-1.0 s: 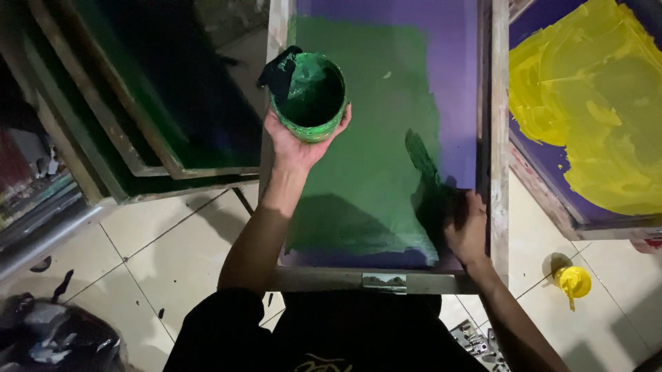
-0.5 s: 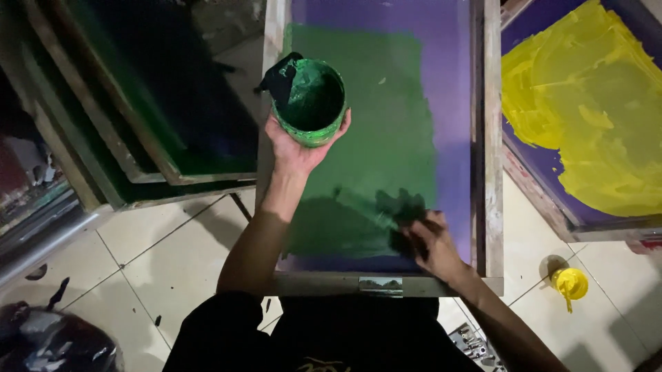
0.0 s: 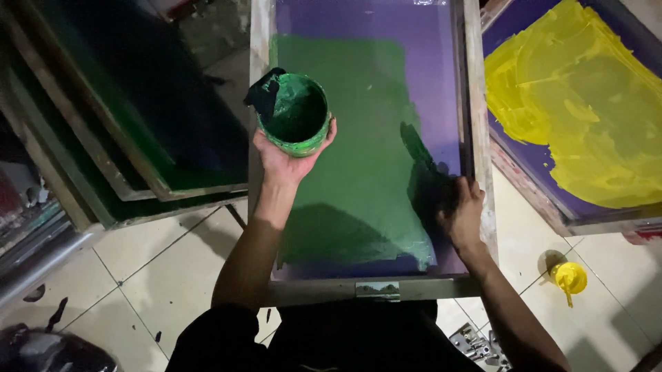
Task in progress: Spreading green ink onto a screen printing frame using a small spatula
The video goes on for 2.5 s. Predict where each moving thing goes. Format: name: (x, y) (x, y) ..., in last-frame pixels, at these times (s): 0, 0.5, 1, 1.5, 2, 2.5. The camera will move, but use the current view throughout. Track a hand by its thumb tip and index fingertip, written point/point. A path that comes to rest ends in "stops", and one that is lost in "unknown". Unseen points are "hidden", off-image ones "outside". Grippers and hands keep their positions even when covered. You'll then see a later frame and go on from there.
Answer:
green ink cup: (294, 114) (313, 115) (348, 117) (353, 123) (342, 114) (348, 122)
small green-stained spatula: (428, 163) (434, 154) (405, 142) (478, 133) (423, 158) (411, 126)
left hand: (264, 107)/(299, 105) (277, 111)/(307, 104) (306, 109)/(330, 104) (316, 105)/(344, 85) (307, 119)/(336, 96) (308, 116)/(336, 98)
right hand: (443, 210)/(454, 183) (467, 186)/(466, 183) (459, 185)/(448, 185) (512, 182)/(505, 171) (459, 185)/(453, 186) (448, 177)/(440, 161)

